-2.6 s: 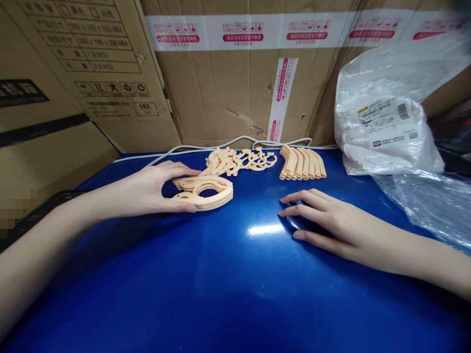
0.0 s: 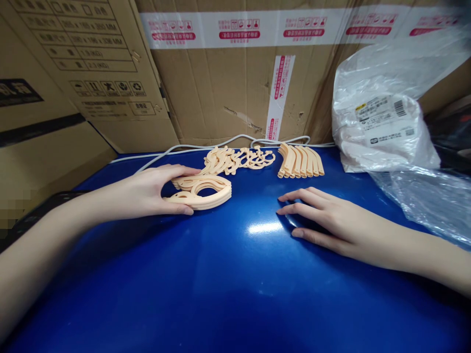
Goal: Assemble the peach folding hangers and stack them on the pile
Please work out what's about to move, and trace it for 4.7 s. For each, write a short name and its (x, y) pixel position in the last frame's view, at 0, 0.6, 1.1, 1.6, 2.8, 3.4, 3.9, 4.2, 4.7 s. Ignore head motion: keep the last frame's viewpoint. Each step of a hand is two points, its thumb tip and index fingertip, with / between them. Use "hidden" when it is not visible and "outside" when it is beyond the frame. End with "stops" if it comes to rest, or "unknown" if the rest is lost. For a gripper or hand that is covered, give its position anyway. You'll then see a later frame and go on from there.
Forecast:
peach curved hanger arm: (311, 160) (311, 160) (311, 160) (311, 160) (334, 157) (285, 225) (285, 225) (285, 228) (284, 232)
peach curved hanger arm: (317, 159) (317, 159) (317, 159) (317, 159) (339, 157) (287, 219) (287, 220) (286, 223) (283, 224)
left hand: (195, 210)/(202, 173) (274, 233)/(274, 196) (269, 229)/(269, 205) (265, 228)/(267, 205) (265, 230)/(267, 206) (266, 229)/(258, 226) (265, 231)/(263, 225) (266, 233)/(268, 229) (264, 234)/(264, 228)
right hand: (295, 233)/(279, 219) (298, 234)/(282, 202) (305, 201)/(294, 183) (302, 149)/(315, 143) (322, 152)/(332, 142) (285, 232)/(276, 223) (284, 232)/(275, 222) (282, 233)/(275, 222) (261, 157)/(258, 147)

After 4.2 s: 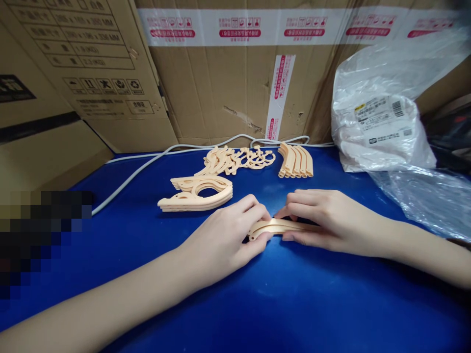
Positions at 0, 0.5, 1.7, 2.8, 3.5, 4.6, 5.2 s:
peach curved hanger arm: (292, 224) (289, 225) (287, 225) (290, 225) (291, 225) (294, 220) (302, 222)
peach hanger hook: hidden (260, 157) (256, 159) (260, 135) (278, 194) (286, 202) (292, 204)
left hand: (270, 233)/(271, 229) (268, 235)/(268, 229) (267, 235)/(266, 230) (268, 234)/(267, 228) (268, 234)/(269, 229) (267, 230)/(270, 226) (269, 235)/(261, 236)
right hand: (286, 234)/(278, 222) (263, 157)/(259, 147) (255, 158)/(257, 160) (267, 129)/(267, 133) (289, 198)/(285, 201) (295, 206)/(294, 208) (300, 192)/(297, 192)

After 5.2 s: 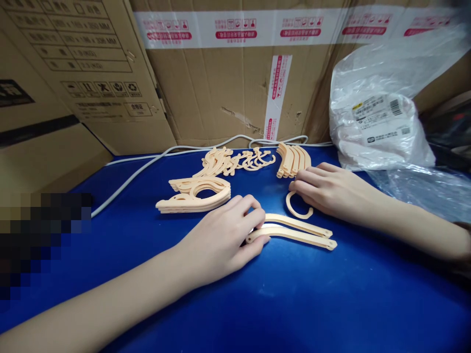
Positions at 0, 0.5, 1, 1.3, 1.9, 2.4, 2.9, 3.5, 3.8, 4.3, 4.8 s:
peach curved hanger arm: (291, 234) (287, 224) (222, 222) (223, 221) (235, 217) (240, 217) (246, 218) (249, 221) (250, 224) (249, 226) (247, 226)
peach hanger hook: (289, 204) (299, 187) (294, 188) (290, 187) (292, 184) (294, 184) (294, 183) (294, 186) (295, 187) stops
left hand: (266, 236)/(258, 237) (269, 205)/(265, 203) (267, 227)/(246, 224) (254, 223)/(245, 222) (263, 217)/(254, 222) (266, 220)/(263, 219) (269, 221)/(271, 216) (275, 227)/(273, 219) (277, 231)/(274, 221) (276, 233)/(272, 224) (275, 236)/(273, 223)
right hand: (298, 192)/(294, 192) (290, 199)/(287, 204) (287, 203)/(283, 207) (283, 198)/(278, 188) (291, 193)/(277, 168) (292, 195)/(278, 170) (295, 193)/(279, 172) (293, 197)/(279, 178) (294, 197)/(281, 181) (292, 200)/(282, 180) (292, 201)/(282, 180)

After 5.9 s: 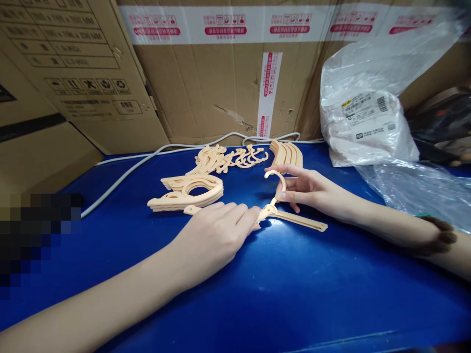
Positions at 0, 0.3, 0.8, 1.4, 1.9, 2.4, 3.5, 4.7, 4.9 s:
peach curved hanger arm: (233, 221) (233, 221) (234, 222) (237, 222) (227, 232) (228, 240) (225, 240) (223, 246) (224, 247)
peach curved hanger arm: (288, 217) (288, 217) (288, 217) (288, 217) (288, 217) (288, 213) (302, 212) (299, 219) (300, 219)
peach hanger hook: (281, 186) (281, 187) (280, 189) (282, 191) (280, 198) (248, 184) (258, 189) (261, 196) (261, 194)
left hand: (262, 229)/(255, 219) (261, 229)/(253, 221) (263, 231)/(257, 220) (264, 232)/(261, 220) (253, 234)/(263, 227) (261, 215)/(255, 219) (257, 217)/(261, 219) (262, 216)/(265, 231) (262, 217)/(267, 230)
right hand: (276, 196)/(264, 176) (275, 197)/(260, 173) (277, 199)/(260, 171) (277, 201)/(259, 174) (274, 216)/(260, 184) (277, 211)/(265, 200) (276, 210)/(276, 213) (268, 233)/(279, 231) (268, 234)/(278, 232)

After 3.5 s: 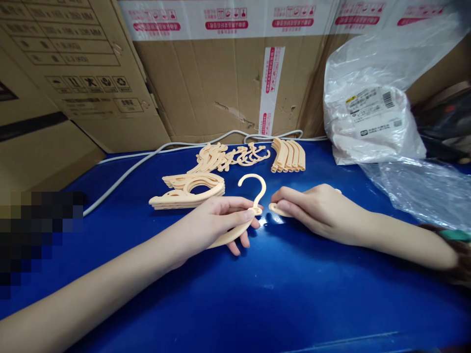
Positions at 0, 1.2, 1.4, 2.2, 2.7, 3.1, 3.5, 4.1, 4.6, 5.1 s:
peach curved hanger arm: (227, 238) (225, 245) (225, 245) (231, 233) (231, 206) (235, 222) (235, 226) stops
peach curved hanger arm: (305, 211) (302, 217) (303, 217) (302, 209) (301, 181) (307, 188) (305, 187) (303, 191) stops
peach hanger hook: (260, 187) (264, 194) (263, 192) (261, 181) (264, 161) (265, 170) (266, 174) (266, 174) (262, 175) (261, 176)
left hand: (260, 215)/(263, 217) (265, 214)/(267, 230) (264, 216)/(269, 229) (263, 207)/(261, 223) (257, 178)/(262, 195) (267, 186)/(276, 193) (273, 195)/(278, 197) (271, 195)/(277, 198) (265, 195)/(273, 198) (264, 196)/(273, 202)
right hand: (278, 208)/(279, 211) (271, 231)/(281, 230) (270, 232)/(281, 231) (268, 222)/(283, 223) (270, 187)/(282, 192) (276, 200)/(278, 200) (278, 201)/(281, 200) (278, 205)/(274, 203) (279, 204)/(273, 202) (275, 204)/(276, 206)

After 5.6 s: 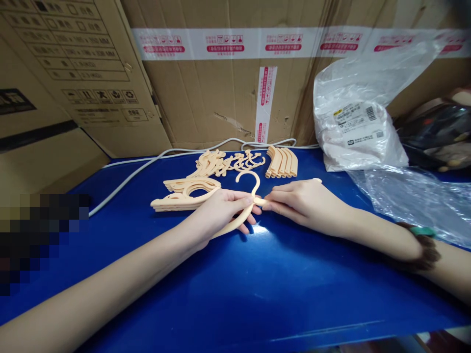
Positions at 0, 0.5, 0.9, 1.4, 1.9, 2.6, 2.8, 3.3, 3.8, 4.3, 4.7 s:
peach curved hanger arm: (226, 229) (226, 229) (225, 226) (226, 222) (227, 222) (226, 223) (223, 222) (246, 226) (256, 224) (257, 216) (257, 216)
peach curved hanger arm: (288, 200) (287, 200) (284, 193) (283, 189) (282, 188) (274, 186) (270, 183) (272, 178) (276, 185) (272, 190) (272, 193)
peach hanger hook: (255, 182) (256, 183) (264, 187) (275, 192) (276, 193) (269, 188) (266, 184) (268, 186) (270, 192) (269, 197) (269, 199)
left hand: (258, 199)/(265, 210) (258, 201)/(263, 214) (270, 211)/(259, 226) (269, 222)/(253, 231) (266, 224)/(257, 230) (264, 218)/(259, 224) (263, 214)/(258, 214) (269, 230)/(259, 226) (274, 228)/(263, 226) (264, 220)/(269, 216) (256, 217)/(268, 216)
right hand: (265, 204)/(272, 211) (265, 207)/(268, 211) (265, 217)/(278, 207) (269, 223)/(267, 186) (269, 226)/(260, 179) (267, 217)/(264, 181) (268, 213)/(265, 193) (276, 194)/(275, 197) (281, 195)/(273, 199) stops

